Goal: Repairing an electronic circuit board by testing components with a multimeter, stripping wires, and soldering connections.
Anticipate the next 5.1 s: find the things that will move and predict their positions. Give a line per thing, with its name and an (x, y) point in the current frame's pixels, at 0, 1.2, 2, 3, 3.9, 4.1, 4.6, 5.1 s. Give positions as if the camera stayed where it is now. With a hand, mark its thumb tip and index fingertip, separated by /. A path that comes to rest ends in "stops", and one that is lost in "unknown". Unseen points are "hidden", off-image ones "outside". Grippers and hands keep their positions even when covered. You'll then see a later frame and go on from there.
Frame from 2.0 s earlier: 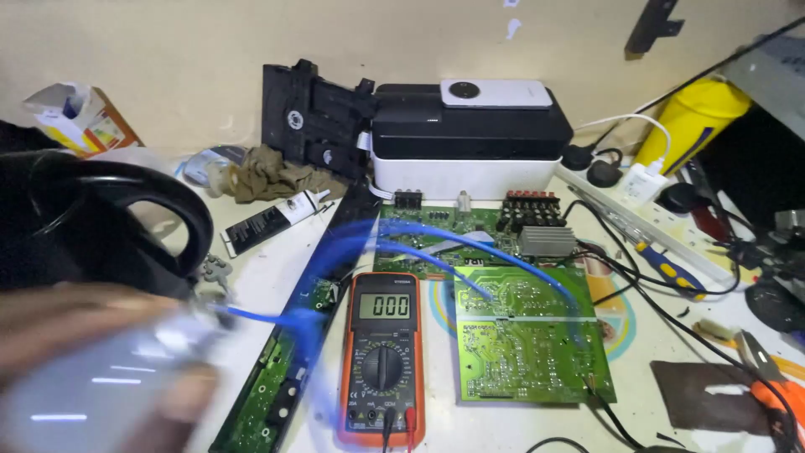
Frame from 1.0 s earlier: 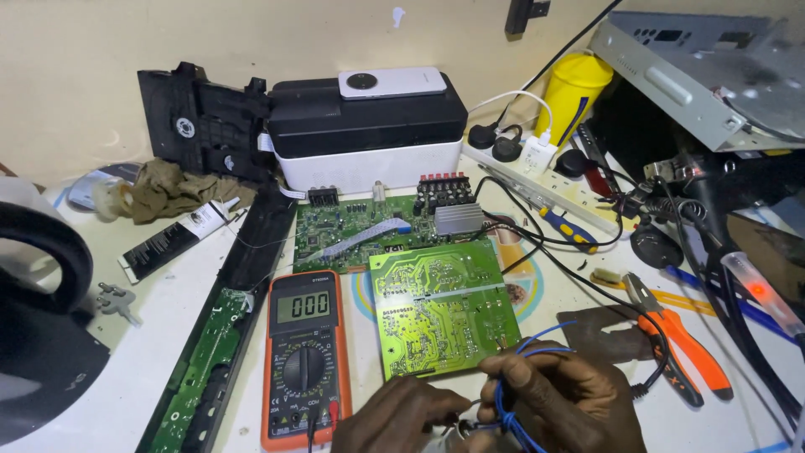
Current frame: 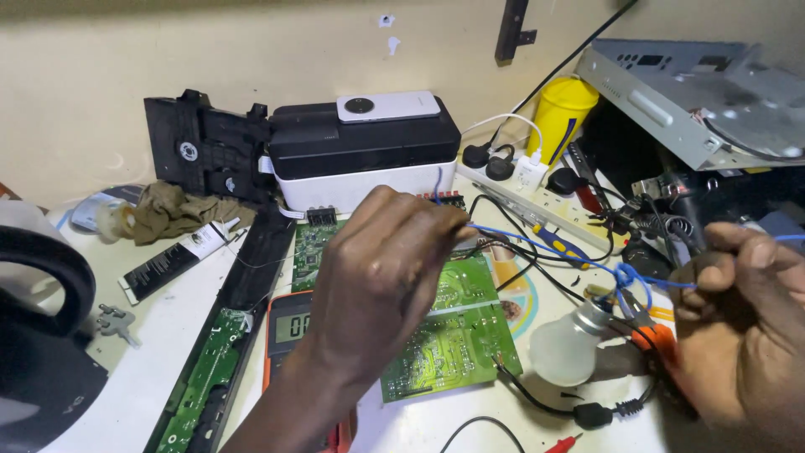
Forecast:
light bulb with blue wires: (569, 345) (502, 247) (496, 244) (490, 249) stops
left hand: (459, 230)/(461, 210) (450, 248)/(448, 239) (446, 258)/(446, 248) stops
right hand: (753, 244)/(719, 235) (512, 240)/(518, 233) (506, 262)/(509, 256) (496, 275)/(491, 271) stops

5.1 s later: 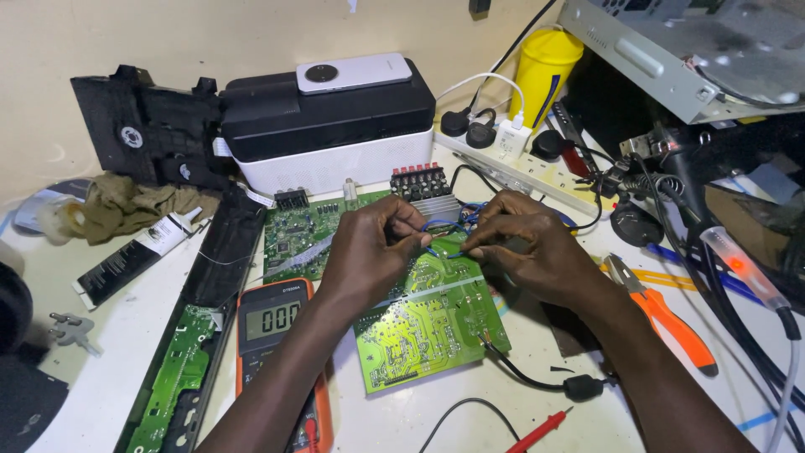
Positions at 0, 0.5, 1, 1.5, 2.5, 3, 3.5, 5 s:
light bulb with blue wires: (465, 223) (465, 224) (464, 224) (465, 224) (466, 223) (467, 222) (473, 224) (522, 254)
left hand: (423, 241)/(423, 229) (421, 242)/(421, 230) (420, 242)/(422, 230) (419, 243)/(420, 230) (418, 242)/(420, 228) (420, 238)/(419, 223) (447, 225)/(444, 208) unknown
right hand: (473, 251)/(467, 249) (475, 251)/(467, 249) (473, 252)/(464, 251) (474, 252)/(463, 249) (470, 253)/(463, 250) (473, 249)/(467, 247) (486, 249)/(487, 241) unknown

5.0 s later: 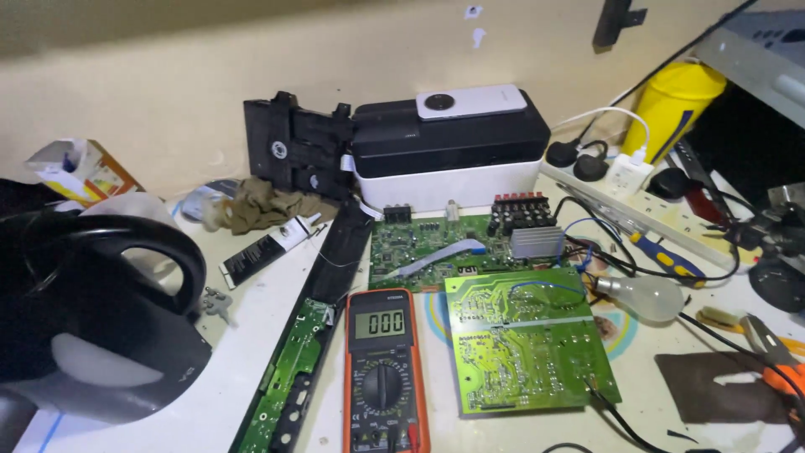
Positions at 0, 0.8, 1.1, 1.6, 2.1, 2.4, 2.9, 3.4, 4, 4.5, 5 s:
soldering iron with translucent handle: hidden outside outside outside (780, 441) (766, 393) (679, 377) (760, 372) (714, 386) (693, 377) (686, 374)
thin solder wire: (335, 264) (335, 264) (335, 264) (335, 264) (406, 249) (476, 245) (592, 384) (530, 307) (535, 299) stops

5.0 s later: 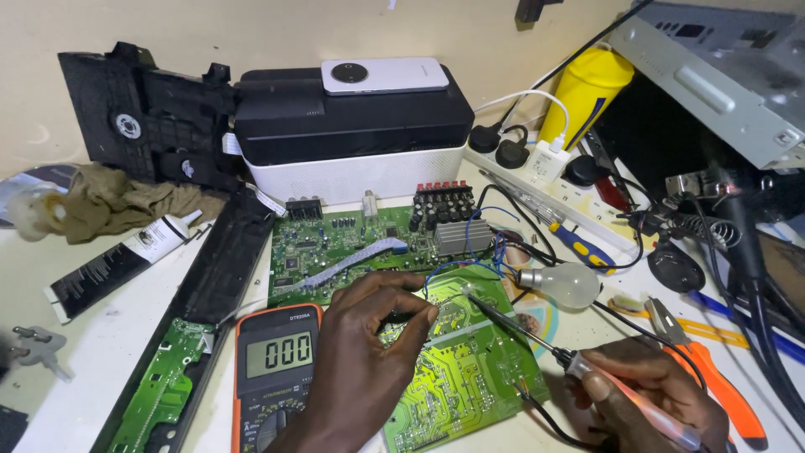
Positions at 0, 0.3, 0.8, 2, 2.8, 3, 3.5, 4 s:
soldering iron with translucent handle: (599, 377) (597, 379) (610, 381) (600, 381) (622, 388) (624, 393) (612, 389) (613, 390)
thin solder wire: (448, 301) (449, 302) (453, 298) (455, 300) (458, 302) (468, 314) (464, 309) (465, 308)
left hand: (433, 313)/(433, 317) (434, 313)/(434, 316) (435, 312)/(433, 314) (440, 312)/(437, 310) (442, 316)/(442, 314) (447, 321)/(446, 314) stops
right hand: (588, 381)/(594, 361) (592, 387)/(597, 359) (598, 381)/(611, 363) (591, 387)/(600, 359) (611, 383)/(625, 365) (612, 389)/(620, 375) (602, 387)/(611, 373) (604, 391)/(609, 375)

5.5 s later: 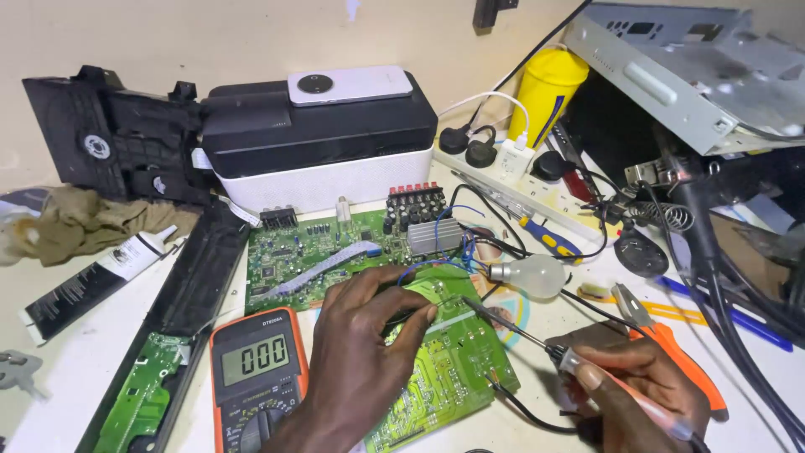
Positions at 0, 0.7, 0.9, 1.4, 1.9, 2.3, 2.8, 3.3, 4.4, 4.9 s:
soldering iron with translucent handle: (591, 372) (586, 371) (585, 372) (610, 376) (671, 348) (604, 396) (594, 396) (589, 395) (607, 396) (606, 395)
thin solder wire: (448, 303) (447, 303) (447, 303) (445, 302) (443, 311) (452, 310) (453, 310) (453, 309) (454, 310) (463, 312)
left hand: (430, 314)/(431, 306) (432, 314)/(431, 304) (430, 313)/(431, 303) (427, 311)/(427, 306) (427, 316)/(427, 314) (433, 320)/(430, 313) (435, 320)/(435, 310) (436, 321)/(436, 311) (436, 320)/(436, 311) (453, 320)/(447, 313)
right hand: (580, 370)/(585, 356) (578, 369)/(580, 354) (576, 371)/(580, 355) (600, 368)/(618, 356) (661, 345)/(670, 328) (592, 390)/(596, 382) (579, 391)/(591, 381) (575, 389)/(587, 381) (595, 389)/(604, 381) (595, 392)/(599, 382)

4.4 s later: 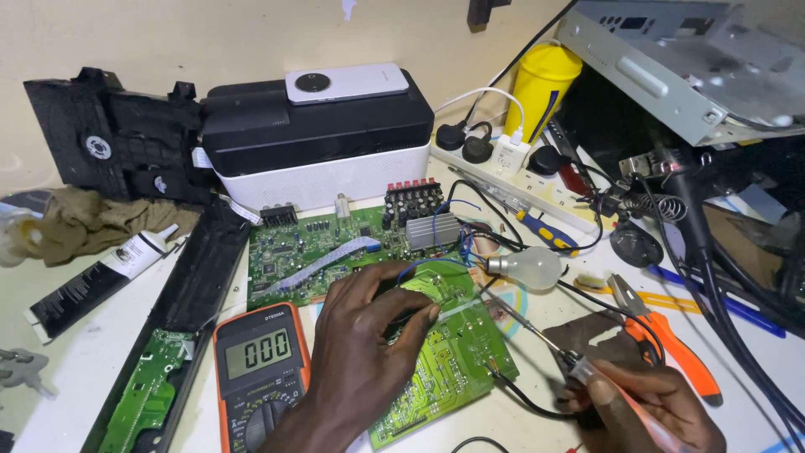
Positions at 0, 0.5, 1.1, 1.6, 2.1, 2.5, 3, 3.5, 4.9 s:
soldering iron with translucent handle: (600, 384) (599, 383) (589, 383) (587, 380) (585, 380) (583, 378) (581, 378) (592, 381) (718, 368)
right hand: (588, 376)/(597, 369) (588, 380)/(592, 370) (578, 376)/(581, 372) (575, 374)/(581, 369) (575, 373)/(580, 368) (571, 371)/(578, 366) (565, 369)/(577, 363) (580, 374)/(587, 365) (678, 353)/(695, 340)

